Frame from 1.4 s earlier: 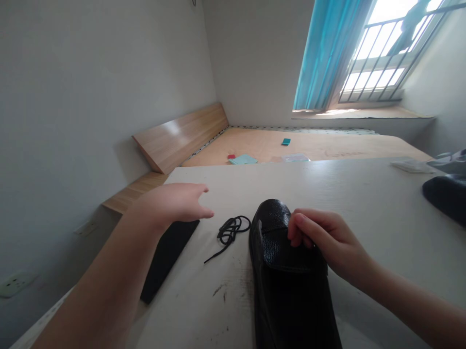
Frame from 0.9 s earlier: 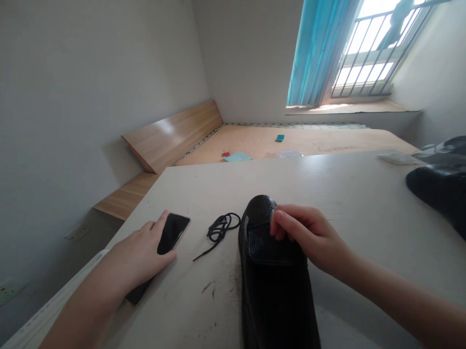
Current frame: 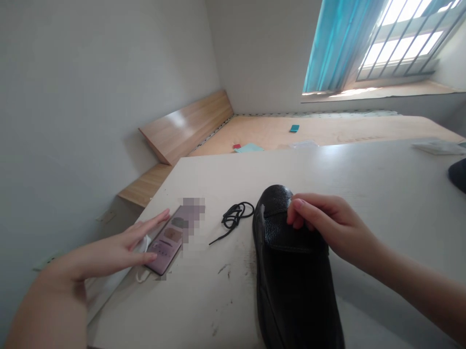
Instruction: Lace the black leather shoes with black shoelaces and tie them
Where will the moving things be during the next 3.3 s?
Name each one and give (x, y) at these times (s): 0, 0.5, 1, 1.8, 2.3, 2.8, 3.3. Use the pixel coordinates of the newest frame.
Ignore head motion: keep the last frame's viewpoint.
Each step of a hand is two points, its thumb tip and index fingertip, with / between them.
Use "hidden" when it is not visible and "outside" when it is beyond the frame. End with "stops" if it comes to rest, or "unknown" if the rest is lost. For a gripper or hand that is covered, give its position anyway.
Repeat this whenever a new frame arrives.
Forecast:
black shoelace: (234, 216) (234, 216) (234, 216) (234, 216) (234, 216) (244, 215) (306, 186)
left hand: (157, 252)/(166, 215) (156, 257)/(167, 214) (157, 254)/(166, 214) (156, 255)/(166, 218) (161, 249)/(165, 214) (243, 233)/(244, 214) (306, 191)/(308, 208)
right hand: (285, 200)/(293, 229) (283, 200)/(292, 229) (284, 199)/(292, 228) (283, 199)/(290, 228) (283, 201)/(291, 229) (287, 202)/(293, 230) (287, 219)/(276, 213)

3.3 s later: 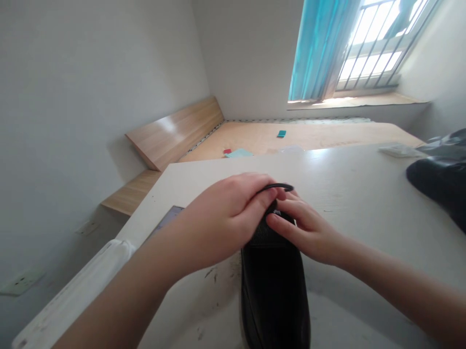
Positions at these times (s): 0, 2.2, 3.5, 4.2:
black shoelace: (279, 188) (225, 161) (285, 204) (282, 204)
right hand: (261, 218)/(254, 213) (328, 143)/(321, 144) (287, 202)/(295, 210) (282, 217)/(294, 224)

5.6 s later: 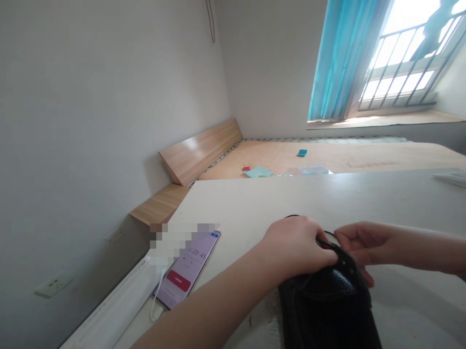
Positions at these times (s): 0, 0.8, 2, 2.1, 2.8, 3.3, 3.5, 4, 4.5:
black leather shoe: (325, 301) (320, 304) (326, 308) (325, 309) (325, 310) (324, 299) stops
black shoelace: (330, 235) (329, 232) (319, 184) (327, 216) (338, 208) (291, 224) (291, 225) (273, 275) (278, 275)
left hand: (336, 258)/(329, 253) (336, 257)/(333, 258) (323, 183)/(312, 197) (325, 182)/(314, 198) (315, 171)/(328, 188) unknown
right hand: (339, 255)/(352, 264) (339, 260)/(348, 260) (325, 263)/(324, 267) (318, 272)/(332, 282) (319, 256)/(329, 275) (331, 233)/(320, 243) (328, 230)/(319, 240) (322, 243)/(342, 260) (317, 252)/(304, 247)

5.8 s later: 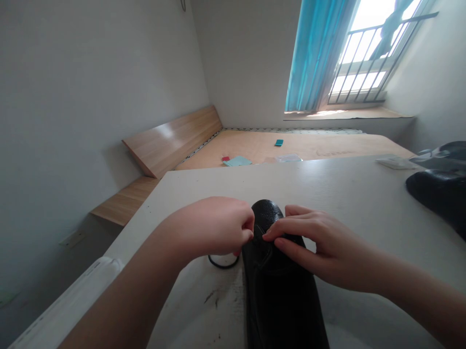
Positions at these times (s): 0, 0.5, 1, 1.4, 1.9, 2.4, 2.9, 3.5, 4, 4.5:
black shoelace: (230, 266) (230, 266) (230, 266) (230, 266) (230, 266) (230, 266) (227, 272) (227, 271) (236, 263) (276, 216)
left hand: (247, 239)/(239, 255) (248, 240)/(237, 259) (248, 240)/(237, 257) (252, 231)/(242, 246) (250, 227)/(240, 244) (253, 229)/(238, 237) (255, 228)/(244, 248) (250, 231)/(239, 246) (273, 193)/(259, 210) (285, 189)/(287, 204)
right hand: (275, 240)/(265, 247) (276, 238)/(266, 247) (276, 238)/(266, 248) (275, 237)/(268, 248) (278, 239)/(268, 249) (278, 235)/(263, 233) (274, 237)/(261, 238) (260, 231)/(259, 233) (259, 184)/(276, 199) (283, 180)/(286, 184)

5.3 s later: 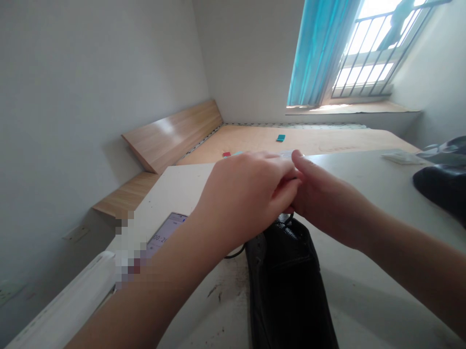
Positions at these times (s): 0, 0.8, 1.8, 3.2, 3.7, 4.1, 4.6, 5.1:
black shoelace: (285, 220) (275, 205) (278, 212) (258, 219) (260, 202) (264, 185) hidden hidden
left hand: (292, 180)/(284, 192) (285, 160)/(280, 188) (289, 173)/(279, 187) (243, 198)/(256, 199) (261, 187)/(264, 177) (273, 188)/(275, 173) (284, 187)/(298, 200) (298, 181)/(289, 199)
right hand: (279, 146)/(277, 189) (268, 170)/(267, 200) (254, 187)/(269, 214) (279, 207)/(290, 222) (275, 209)/(287, 223) (277, 215)/(283, 226) (277, 214)/(274, 226) (271, 219)/(271, 230)

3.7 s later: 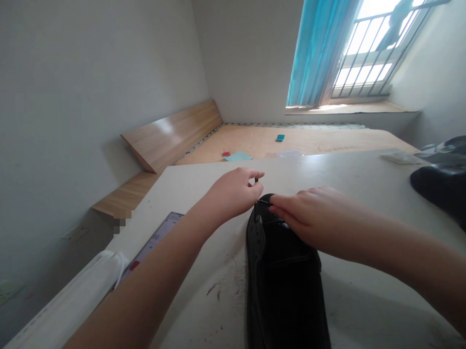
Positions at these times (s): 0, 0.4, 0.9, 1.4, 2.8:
black shoelace: (260, 201) (263, 184) hidden hidden (265, 216)
left hand: (260, 185)/(263, 176) (273, 187)/(275, 172) (283, 186)/(297, 198) (297, 179)/(288, 198) (290, 173)/(282, 195)
right hand: (275, 207)/(286, 222) (276, 213)/(282, 224) (276, 213)/(274, 225) (270, 217)/(270, 229) (264, 221)/(268, 234)

